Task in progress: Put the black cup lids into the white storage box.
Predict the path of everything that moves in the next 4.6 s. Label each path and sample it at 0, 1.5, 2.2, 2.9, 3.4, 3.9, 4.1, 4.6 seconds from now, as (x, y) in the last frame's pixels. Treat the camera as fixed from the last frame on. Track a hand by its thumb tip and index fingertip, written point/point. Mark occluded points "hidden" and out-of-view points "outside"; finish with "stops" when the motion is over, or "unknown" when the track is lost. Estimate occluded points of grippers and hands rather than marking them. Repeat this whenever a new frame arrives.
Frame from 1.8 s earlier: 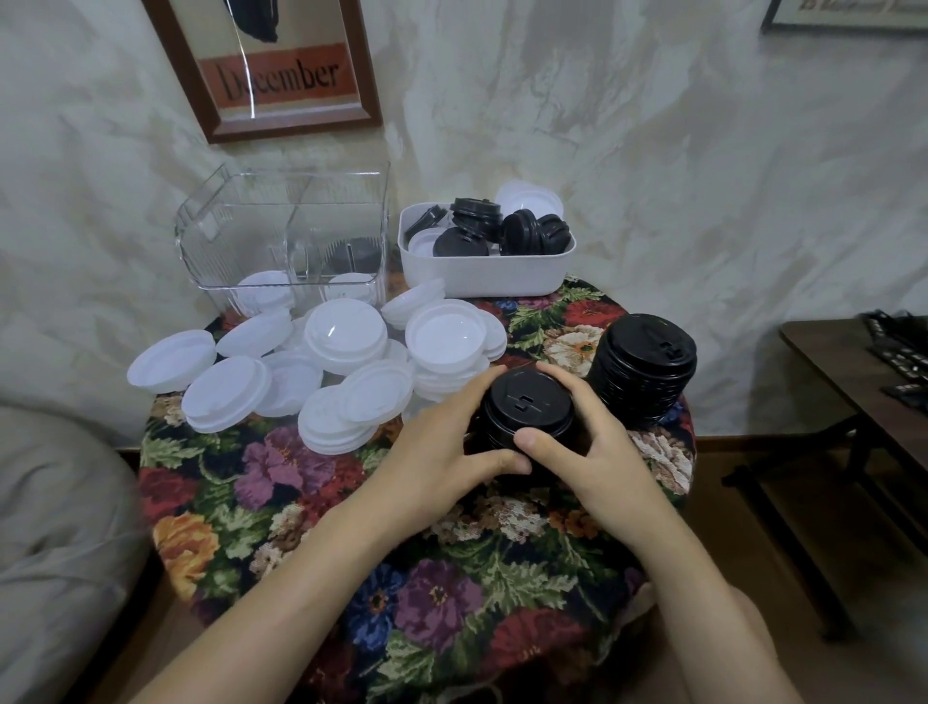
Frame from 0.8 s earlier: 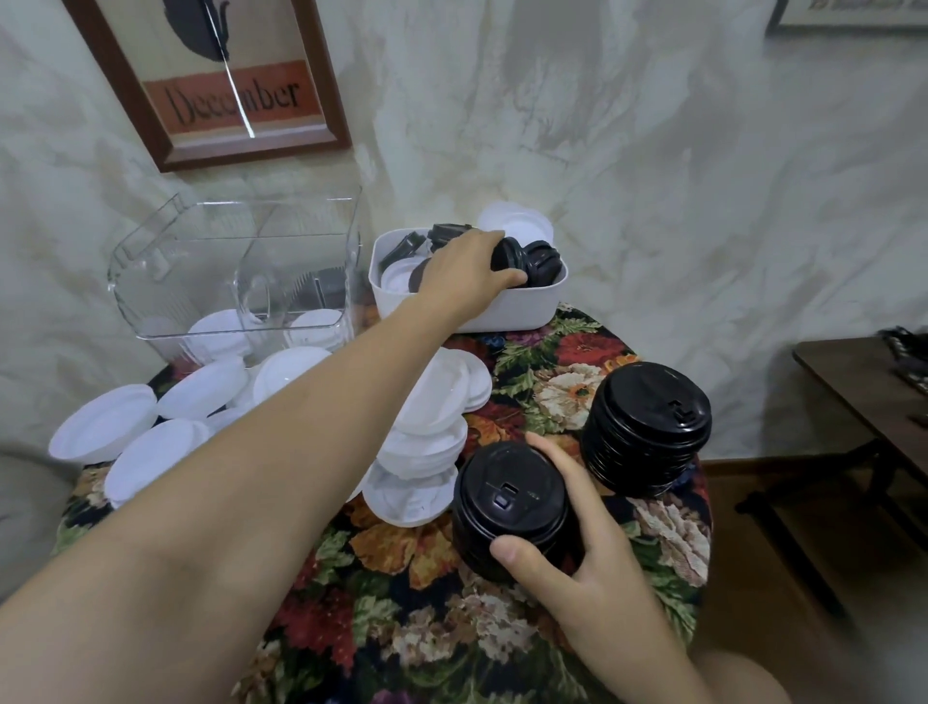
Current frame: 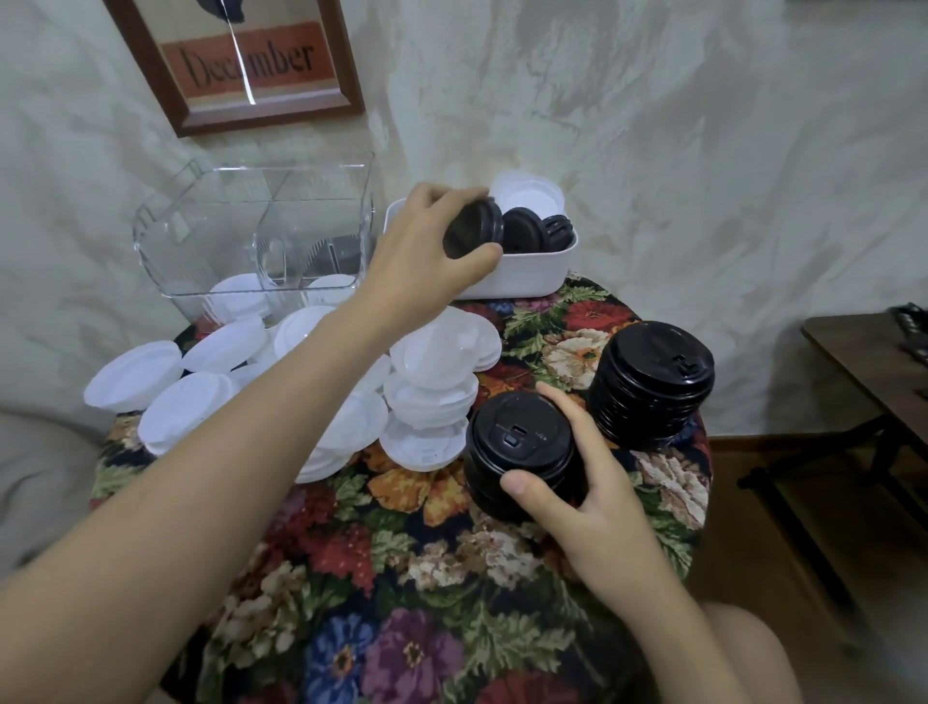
black cup lid: (473, 229) (520, 425) (519, 424) (518, 428) stops
left hand: (497, 247)/(484, 192) (521, 489)/(510, 374) (509, 491)/(513, 381) (517, 497)/(507, 371) (511, 495)/(507, 385) (514, 498)/(512, 389) (500, 485)/(504, 370) (490, 224)/(502, 182)
right hand: (503, 480)/(535, 383) (522, 456)/(534, 391) (506, 464)/(514, 387) (495, 464)/(512, 394) (511, 468)/(526, 374) (495, 464)/(518, 396) (500, 469)/(523, 391) (492, 474)/(537, 394)

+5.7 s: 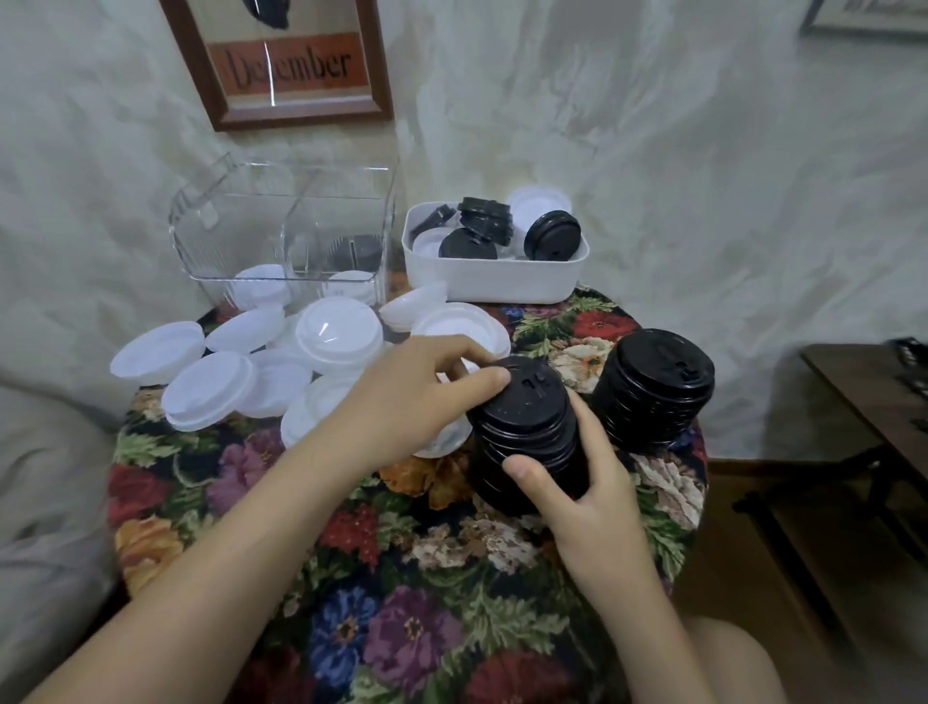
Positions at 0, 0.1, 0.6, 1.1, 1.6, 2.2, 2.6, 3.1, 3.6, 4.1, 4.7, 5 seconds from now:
stack of black cup lids: (526, 457) (528, 457) (527, 459) (529, 460) (529, 460) (525, 452) (524, 455) (524, 456) (523, 453) (527, 444) (528, 445) (529, 436)
black cup lid: (522, 392) (526, 400) (529, 407) (533, 410) stops
left hand: (507, 367)/(504, 373) (509, 377)/(495, 385) (515, 383)/(498, 394) (514, 380)/(533, 371) (512, 373)/(540, 370) (516, 470)/(523, 378) (517, 486)/(520, 390) (510, 481)/(516, 388) (450, 328)/(476, 292) (466, 258)/(483, 260) (484, 217)/(469, 203) (502, 234)/(479, 213)
right hand: (514, 458)/(549, 376) (515, 457)/(549, 376) (512, 456)/(551, 377) (507, 468)/(544, 388) (527, 446)/(561, 373) (504, 449)/(526, 372) (496, 449)/(528, 381) (505, 450)/(529, 379) (509, 454)/(542, 379) (510, 457)/(545, 377) (501, 459)/(542, 376) (508, 464)/(548, 375)

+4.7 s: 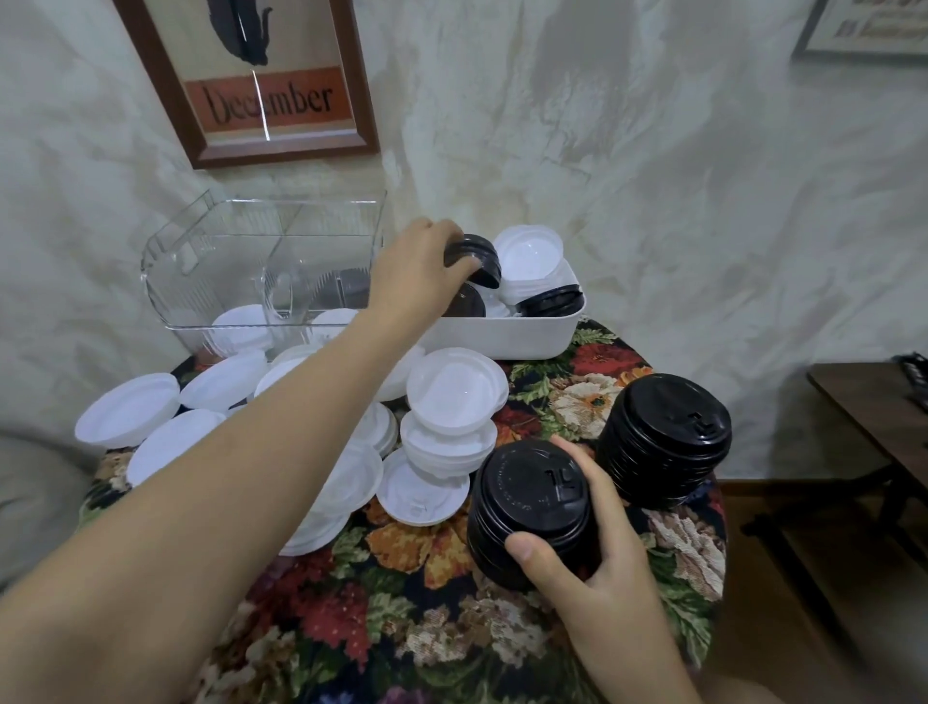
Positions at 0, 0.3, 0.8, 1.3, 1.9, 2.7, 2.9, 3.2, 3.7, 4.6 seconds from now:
black cup lid: (473, 255) (477, 256) (488, 258) (519, 467) (533, 479) (535, 481) (536, 483) (539, 486) (539, 494) (532, 479)
left hand: (476, 255)/(460, 239) (495, 269)/(470, 247) (491, 275)/(479, 248) (507, 507)/(507, 447) (529, 518)/(524, 420) (518, 501)/(526, 422) (521, 508)/(524, 424) (531, 515)/(526, 426) (531, 529)/(530, 432) (497, 290)/(475, 242)
right hand: (503, 543)/(545, 439) (512, 553)/(552, 441) (514, 545)/(552, 438) (516, 543)/(551, 440) (510, 546)/(545, 439) (521, 554)/(570, 421) (553, 541)/(557, 430) (565, 509)/(571, 423) (568, 525)/(562, 441) (537, 522)/(549, 430)

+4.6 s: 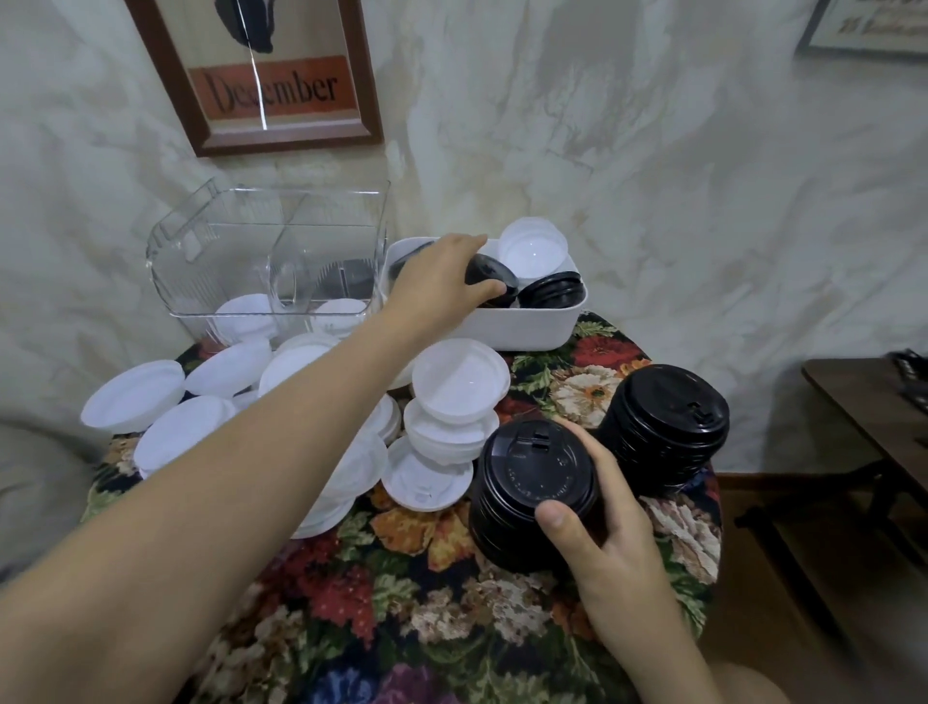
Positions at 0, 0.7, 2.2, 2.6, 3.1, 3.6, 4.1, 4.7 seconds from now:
black cup lid: (490, 276) (517, 366) (540, 459) (540, 460) (533, 463) stops
left hand: (500, 281)/(480, 233) (508, 377)/(513, 329) (545, 531)/(535, 419) (548, 535)/(518, 400) (538, 541)/(521, 419) (531, 542)/(521, 424) (521, 541)/(520, 423) (494, 480)/(507, 420)
right hand: (542, 503)/(553, 417) (565, 493)/(557, 414) (546, 494)/(550, 404) (541, 505)/(549, 423) (525, 506)/(530, 413) (519, 514)/(531, 422) (509, 511)/(545, 425) (511, 516)/(542, 410)

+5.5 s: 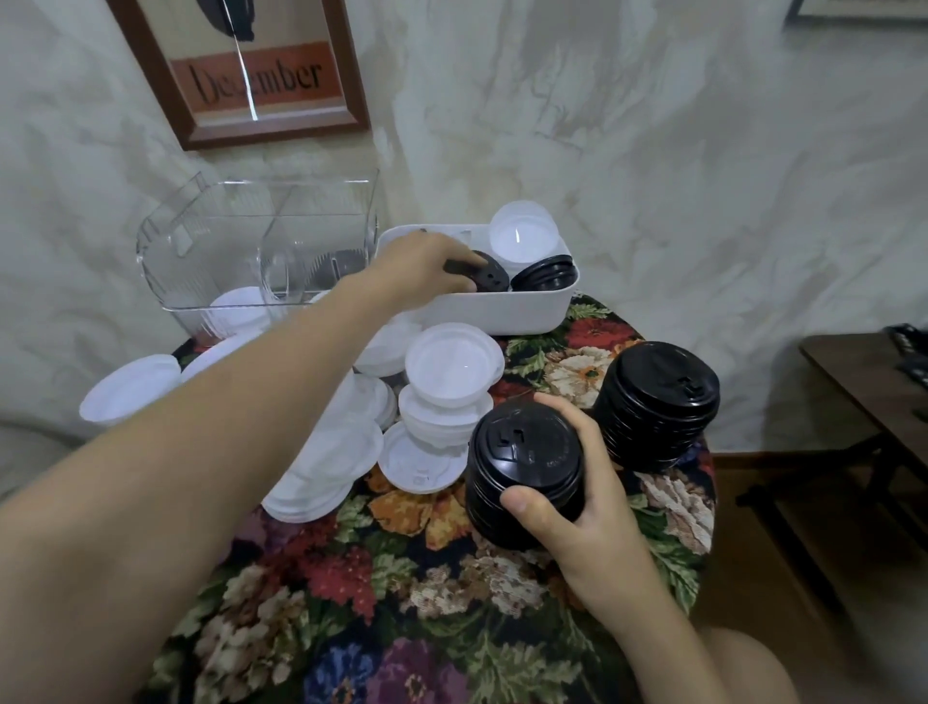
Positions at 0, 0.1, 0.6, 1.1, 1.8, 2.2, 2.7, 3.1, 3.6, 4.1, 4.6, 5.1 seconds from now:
black cup lid: (483, 271) (481, 271) (479, 275) (481, 241) (530, 431) (529, 438) (528, 437) (528, 437) (527, 436) (524, 440) stops
left hand: (470, 283)/(480, 262) (469, 276)/(475, 262) (459, 283)/(475, 263) (468, 255)/(467, 228) (495, 442)/(522, 411) (501, 448)/(526, 418) (521, 500)/(523, 419) (530, 503)/(514, 383) (533, 502)/(517, 400) (525, 515)/(522, 417) (523, 512)/(518, 403) (454, 276)/(463, 241)
right hand: (499, 494)/(530, 401) (503, 494)/(531, 401) (503, 494)/(532, 400) (506, 494)/(533, 400) (511, 499)/(536, 387) (539, 498)/(544, 382) (516, 475)/(527, 382) (514, 477)/(521, 395) (519, 487)/(521, 388) (505, 484)/(514, 395) (498, 491)/(526, 400) (502, 497)/(539, 395)

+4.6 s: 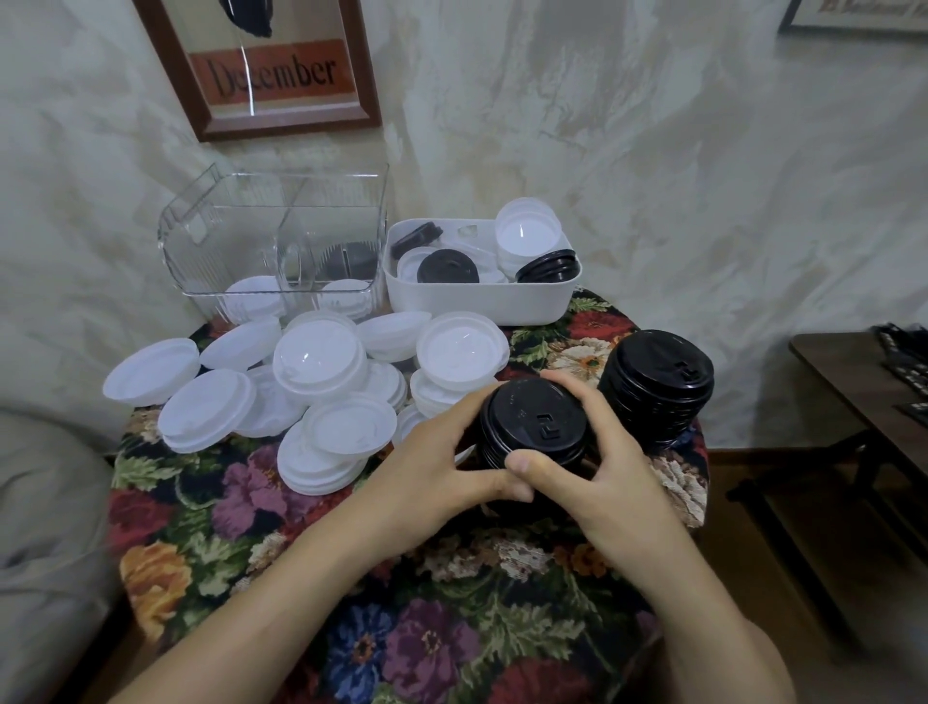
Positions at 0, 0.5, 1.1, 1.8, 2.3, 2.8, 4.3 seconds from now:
black cup lid: (448, 269) (448, 269) (469, 261) (523, 401) (552, 411) (546, 404) (530, 406)
left hand: (531, 482)/(526, 383) (464, 265)/(472, 233) (467, 277)/(441, 272) (531, 415)/(532, 351) (557, 441)/(541, 360) (555, 467)/(534, 358) (534, 472)/(522, 379)
right hand: (509, 460)/(534, 378) (514, 463)/(547, 373) (510, 464)/(545, 378) (513, 460)/(551, 377) (515, 463)/(568, 350) (543, 434)/(548, 369) (534, 455)/(525, 368)

